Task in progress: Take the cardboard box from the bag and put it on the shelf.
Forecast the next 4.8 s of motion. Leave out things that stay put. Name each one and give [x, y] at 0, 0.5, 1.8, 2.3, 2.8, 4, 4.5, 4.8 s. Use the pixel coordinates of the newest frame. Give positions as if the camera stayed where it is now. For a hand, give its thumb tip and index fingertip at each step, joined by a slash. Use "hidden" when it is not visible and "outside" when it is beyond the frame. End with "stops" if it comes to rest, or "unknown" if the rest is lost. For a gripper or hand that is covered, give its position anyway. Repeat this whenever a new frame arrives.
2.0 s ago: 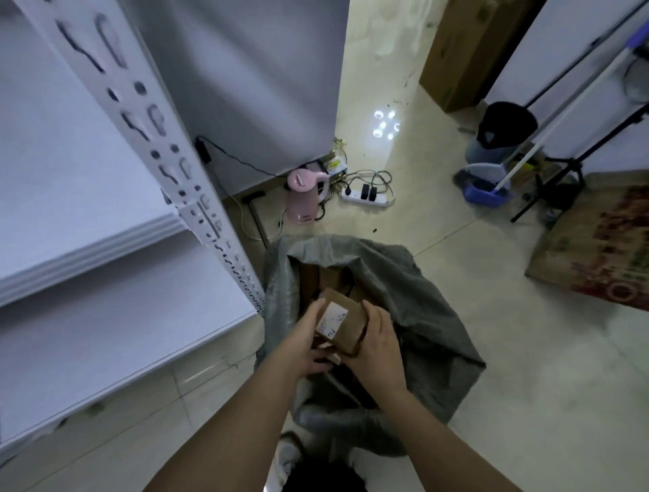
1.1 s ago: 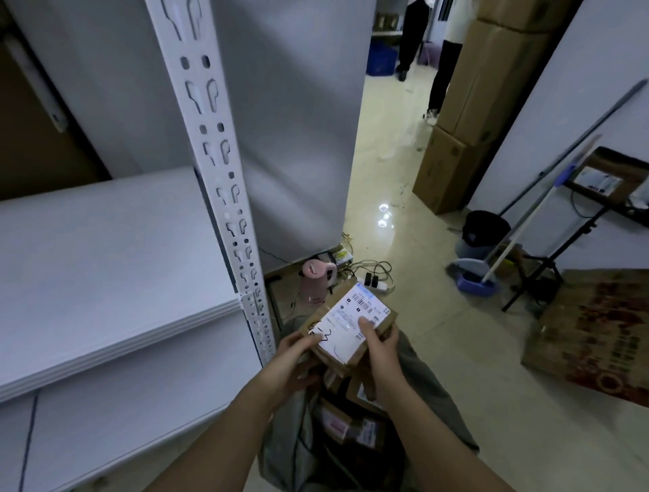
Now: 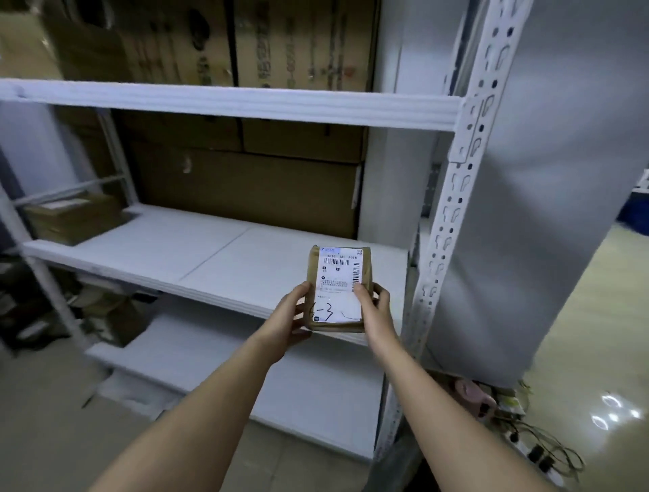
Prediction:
small crumpled cardboard box: [340, 288] [203, 190] outside outside [19, 261] [124, 340] stops
left hand: [310, 284]/[320, 293] [153, 190]/[174, 201] outside outside outside/[3, 263] [106, 341]/[117, 335] [106, 348]/[108, 349] [109, 349]/[114, 346]
right hand: [356, 283]/[364, 283] [214, 189]/[231, 188] outside/[23, 103] outside/[10, 189] [20, 264]/[48, 253] [118, 344]/[137, 333] [119, 351]/[137, 336] [122, 350]/[140, 336]

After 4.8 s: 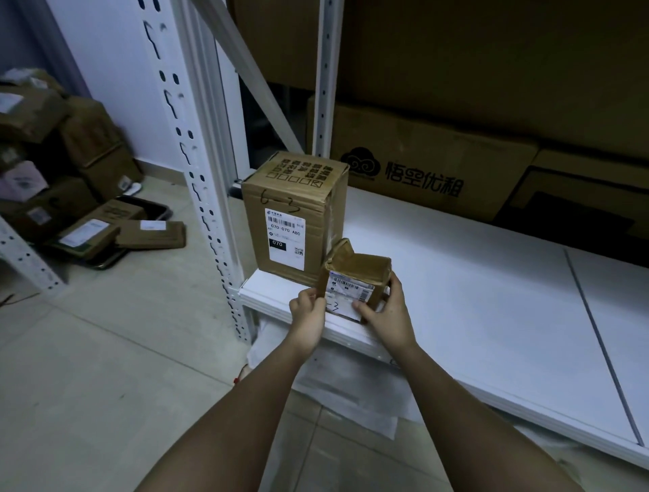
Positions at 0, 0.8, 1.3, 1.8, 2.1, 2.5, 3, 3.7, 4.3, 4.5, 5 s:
small crumpled cardboard box: [355, 281] [357, 268] stops
left hand: [319, 297]/[316, 288] [332, 288]/[326, 283] [345, 282]/[349, 292] outside unknown
right hand: [352, 301]/[381, 268] [356, 286]/[382, 261] [389, 282]/[405, 277] outside unknown

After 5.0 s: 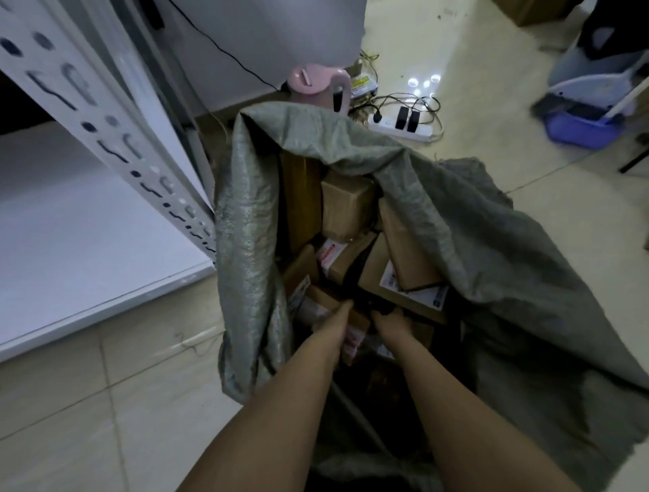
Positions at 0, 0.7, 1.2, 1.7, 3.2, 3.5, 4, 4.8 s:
small cardboard box with white tape marked 6-1: [357, 331] [361, 354] hidden hidden hidden hidden hidden hidden
left hand: [352, 300]/[355, 330] [278, 265]/[309, 372] unknown
right hand: [369, 306]/[384, 308] [444, 256]/[436, 320] unknown

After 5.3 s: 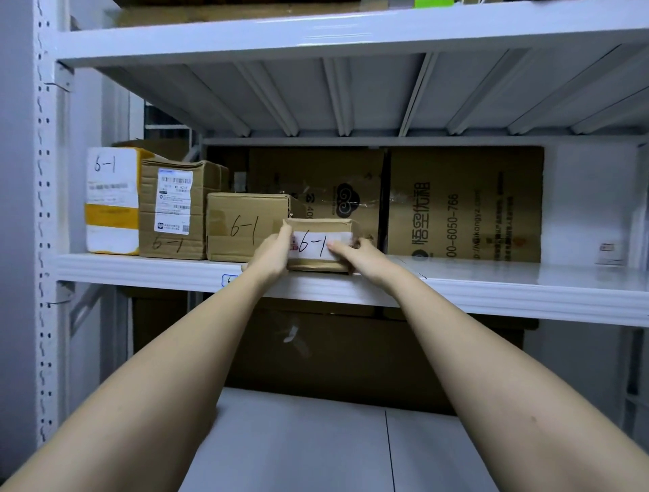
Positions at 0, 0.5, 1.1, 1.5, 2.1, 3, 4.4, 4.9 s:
left hand: [287, 220]/[292, 238] [293, 253]/[288, 246] [277, 230]/[279, 237] [376, 255]/[373, 266] outside outside outside outside
right hand: [325, 239]/[345, 242] [330, 239]/[351, 248] [351, 228]/[364, 237] [429, 264]/[427, 271] outside outside outside outside

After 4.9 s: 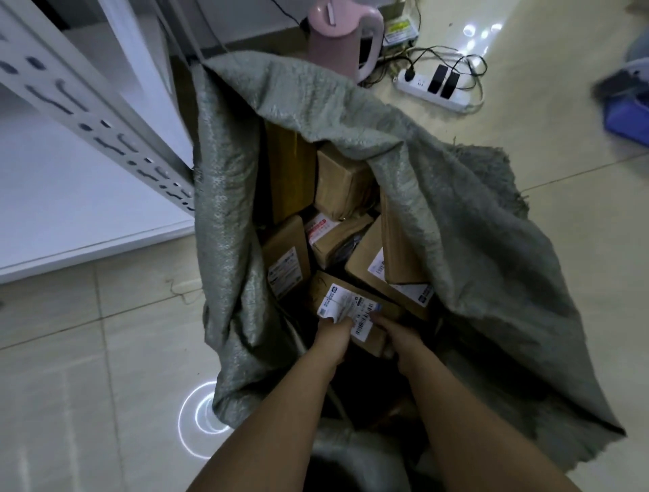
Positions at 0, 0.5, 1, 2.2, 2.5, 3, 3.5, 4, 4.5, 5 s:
long cardboard box marked 6-3: [351, 312] [391, 348] hidden hidden hidden hidden hidden hidden hidden hidden
left hand: [349, 316]/[342, 307] [326, 342]/[325, 342] unknown
right hand: [364, 316]/[372, 325] [403, 313]/[506, 300] unknown

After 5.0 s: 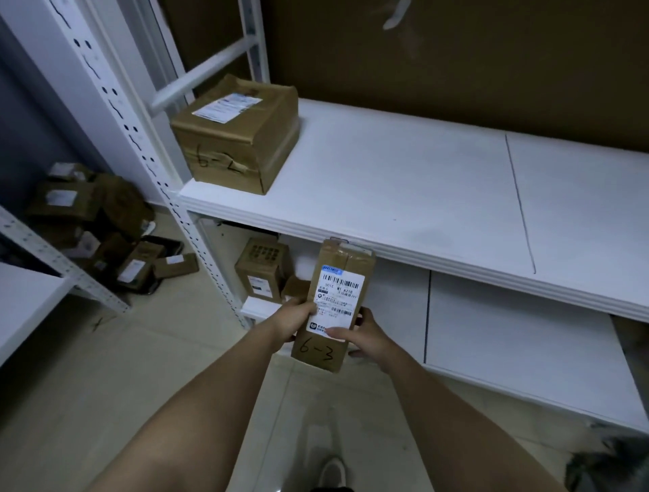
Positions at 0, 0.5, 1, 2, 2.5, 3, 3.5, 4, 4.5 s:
left hand: [314, 309]/[322, 302] [315, 321]/[319, 312] [318, 321]/[323, 311] [312, 325]/[314, 316] [311, 325]/[313, 318] [305, 327]/[305, 325] [315, 315]/[317, 323] [437, 350]/[432, 358] outside
right hand: [326, 327]/[351, 306] [325, 331]/[343, 311] [326, 331]/[342, 312] [320, 317]/[336, 298] [321, 319]/[336, 300] [329, 331]/[342, 316] [336, 331]/[339, 334] [467, 381]/[467, 390] outside

